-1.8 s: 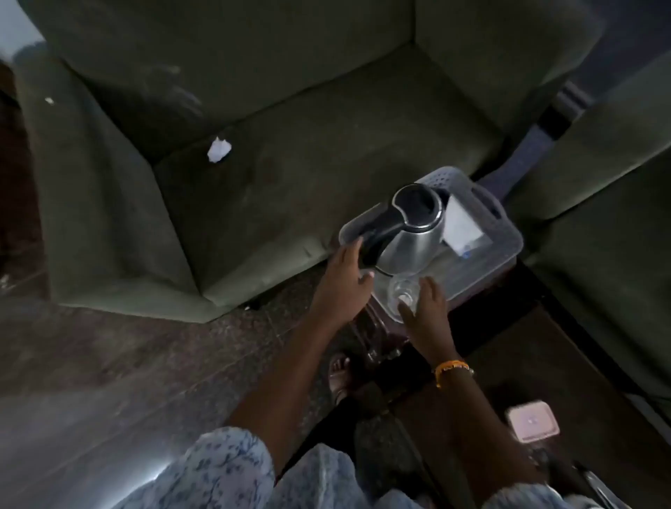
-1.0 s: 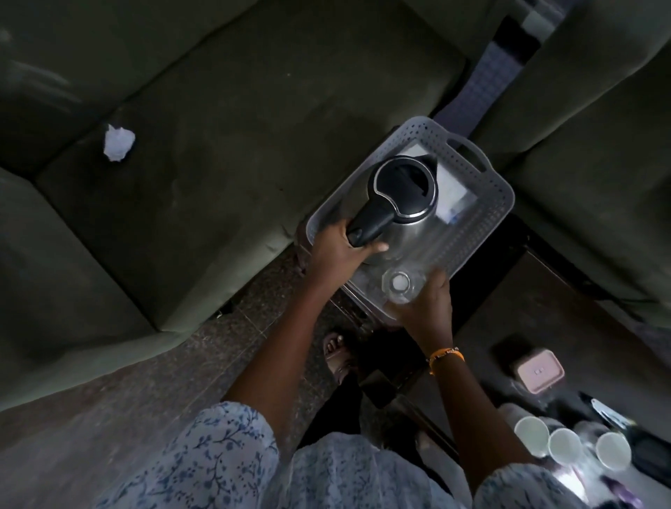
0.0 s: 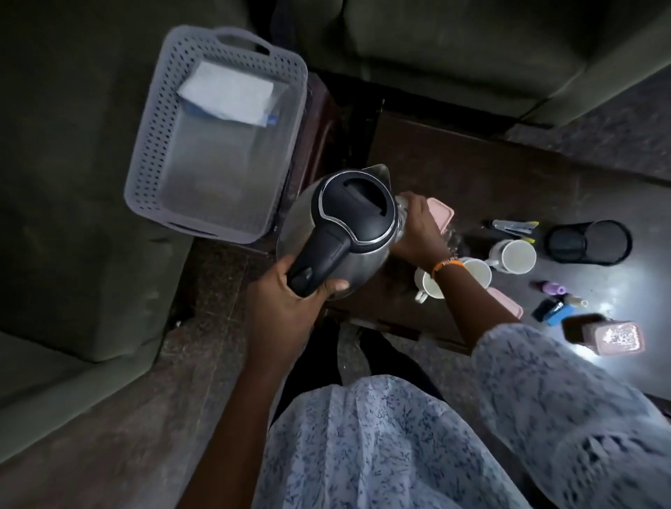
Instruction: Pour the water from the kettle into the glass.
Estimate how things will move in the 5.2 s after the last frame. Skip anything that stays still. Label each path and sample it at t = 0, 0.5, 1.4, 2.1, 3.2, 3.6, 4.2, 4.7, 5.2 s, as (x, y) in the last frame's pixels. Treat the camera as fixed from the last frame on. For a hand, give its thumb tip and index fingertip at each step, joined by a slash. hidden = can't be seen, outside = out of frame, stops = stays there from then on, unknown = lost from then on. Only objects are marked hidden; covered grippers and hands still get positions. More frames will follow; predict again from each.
steel electric kettle with black handle: (338, 231) (368, 255) (417, 261) (419, 259) (424, 263) (422, 263) (428, 263) stops
clear drinking glass: (402, 213) (421, 221) stops
left hand: (354, 283)/(321, 257) (387, 291)/(351, 279) (433, 270)/(389, 281) (435, 260)/(397, 271) (438, 252)/(403, 270) (441, 253)/(408, 263) (445, 251)/(410, 265) (437, 251)/(397, 264) (439, 250)/(403, 261)
right hand: (378, 240)/(398, 203) (410, 243)/(436, 198) (435, 238)/(446, 204) stops

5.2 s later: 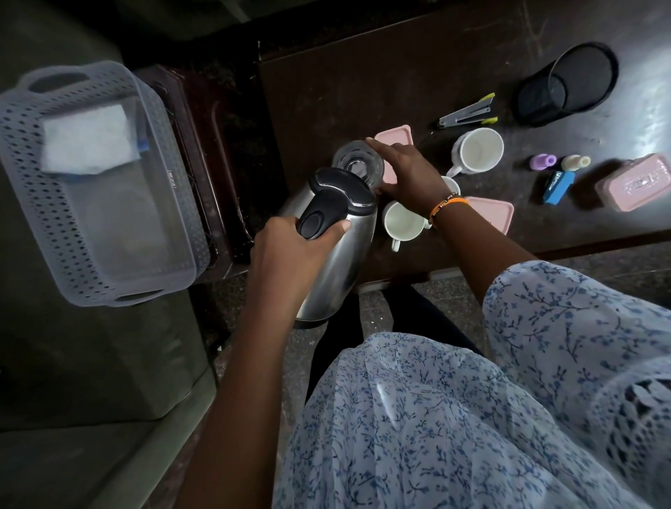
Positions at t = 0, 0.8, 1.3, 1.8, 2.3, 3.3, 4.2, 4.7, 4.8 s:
left hand: (349, 218)/(313, 252) (349, 213)/(320, 231) (349, 211)/(315, 229) (350, 214)/(316, 227) (351, 208)/(317, 226) (355, 195)/(316, 209) (361, 187)/(318, 197) (355, 182)/(313, 200) (354, 182)/(313, 198)

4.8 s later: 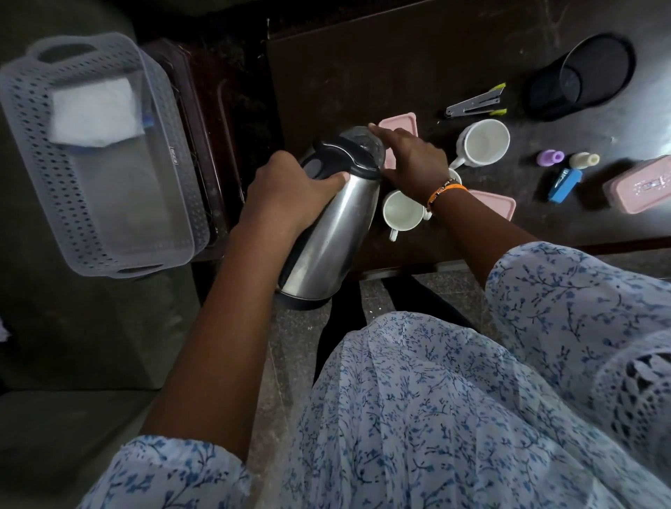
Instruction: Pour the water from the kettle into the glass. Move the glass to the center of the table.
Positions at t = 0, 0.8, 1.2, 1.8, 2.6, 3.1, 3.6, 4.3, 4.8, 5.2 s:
steel electric kettle with black handle: (329, 220) (322, 224) (238, 232) (52, 192) (92, 189) (90, 202) stops
clear drinking glass: (362, 144) (358, 151) (357, 154) (354, 158) (354, 158) (354, 158) (354, 158) (424, 72) (466, 82) (464, 81)
left hand: (348, 167)/(308, 182) (316, 265)/(295, 257) (157, 310)/(163, 313) outside (44, 258)/(37, 247) (124, 238)/(125, 232) (298, 203)/(306, 200) (380, 141)/(392, 135) (399, 150)/(411, 144) (391, 147)/(404, 141)
right hand: (376, 169)/(374, 124) (375, 177)/(371, 125) (294, 184)/(291, 175) (159, 197)/(157, 173) (183, 185)/(186, 168) (259, 184)/(258, 176) (362, 180)/(347, 127) (426, 98)/(435, 30) (467, 109)/(480, 39) (457, 101)/(482, 41)

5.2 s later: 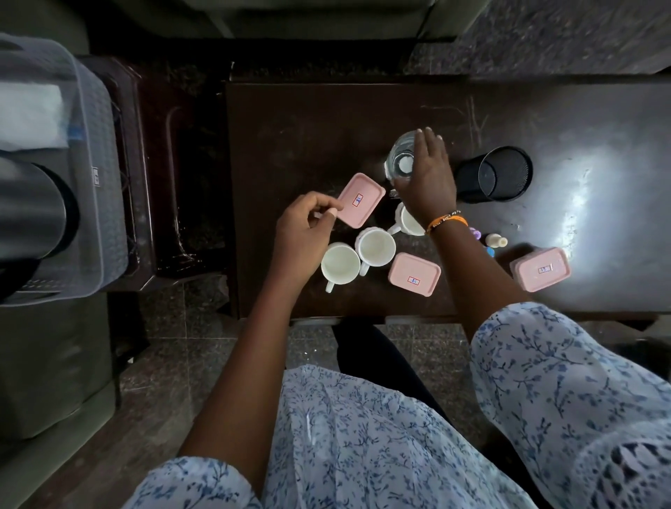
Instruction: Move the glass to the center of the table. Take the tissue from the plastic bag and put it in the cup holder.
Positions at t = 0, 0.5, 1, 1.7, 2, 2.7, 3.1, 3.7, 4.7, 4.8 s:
clear zip bag with blue seal: (36, 117) (36, 117) (36, 117) outside (39, 208) (337, 249) (335, 285) (377, 283) (406, 298) (402, 296)
left hand: (330, 209)/(343, 207) (136, 225)/(133, 215) (24, 246)/(20, 238) outside outside/(30, 237) (309, 272)/(312, 287) (334, 297)/(339, 300) (376, 298)/(380, 311) (396, 336)/(409, 362) (393, 338)/(397, 362)
right hand: (396, 176)/(420, 131) (185, 189)/(167, 159) (57, 182)/(63, 160) outside (63, 237)/(26, 209) (355, 305)/(377, 265) (368, 306)/(381, 300) (435, 303)/(413, 292) (397, 293)/(380, 274) (388, 294)/(375, 276)

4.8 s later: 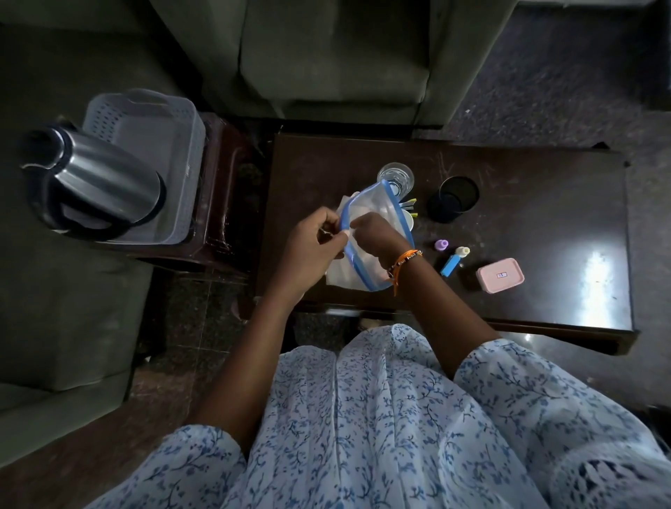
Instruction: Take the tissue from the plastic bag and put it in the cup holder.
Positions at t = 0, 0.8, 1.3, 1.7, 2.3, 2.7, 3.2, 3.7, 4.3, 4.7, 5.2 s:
clear zip bag with blue seal: (367, 235) (370, 234) (370, 238) (369, 239) (362, 237) (351, 232) (342, 231) (337, 238) (320, 248) (324, 255) (340, 238)
white paper tissue: hidden hidden hidden hidden hidden hidden hidden (336, 212) (360, 202) (360, 228) (370, 214)
left hand: (350, 229)/(348, 231) (350, 228)/(347, 231) (348, 232)/(346, 233) (342, 232)/(347, 234) (333, 233)/(339, 235) (315, 224)/(320, 225) (308, 225)/(307, 226) (313, 221)/(301, 211) (308, 225)/(329, 228) (329, 188)/(348, 214) (354, 202)/(346, 214)
right hand: (357, 232)/(352, 229) (370, 229)/(363, 221) (362, 241)/(358, 226) (356, 243)/(356, 221) (352, 232)/(352, 222) (332, 226)/(340, 215) (328, 221)/(325, 232) (329, 221)/(329, 219) (369, 202)/(367, 189) (375, 217)/(364, 210) (381, 210)/(380, 206)

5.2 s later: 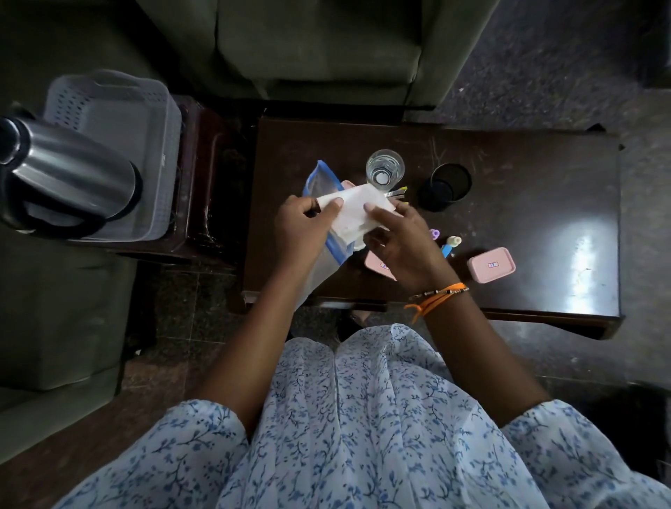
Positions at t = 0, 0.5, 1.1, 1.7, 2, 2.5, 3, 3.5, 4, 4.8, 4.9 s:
clear zip bag with blue seal: (325, 236) (377, 231) (400, 219) (392, 206) (397, 211) (389, 236) (386, 239) (376, 217) (376, 235) (394, 234) (398, 236)
white paper tissue: (356, 210) (457, 188) (441, 180) (446, 183) stops
left hand: (339, 199)/(332, 210) (384, 216)/(383, 217) (404, 212)/(405, 214) (389, 200)/(399, 196) (394, 196)/(380, 174) (354, 224)/(343, 191) (349, 251)/(338, 188) (359, 204)/(346, 211) (368, 234)/(369, 197) (371, 231)/(388, 198) (378, 232)/(393, 198)
right hand: (367, 207)/(367, 201) (473, 199)/(466, 188) (458, 184)/(452, 184) (419, 251)/(408, 214) (406, 233)/(397, 221) (419, 241)/(448, 210) (426, 239)/(455, 211) (398, 252)/(406, 246) (388, 231)/(377, 224) (384, 249)/(369, 237) (377, 252)/(362, 240)

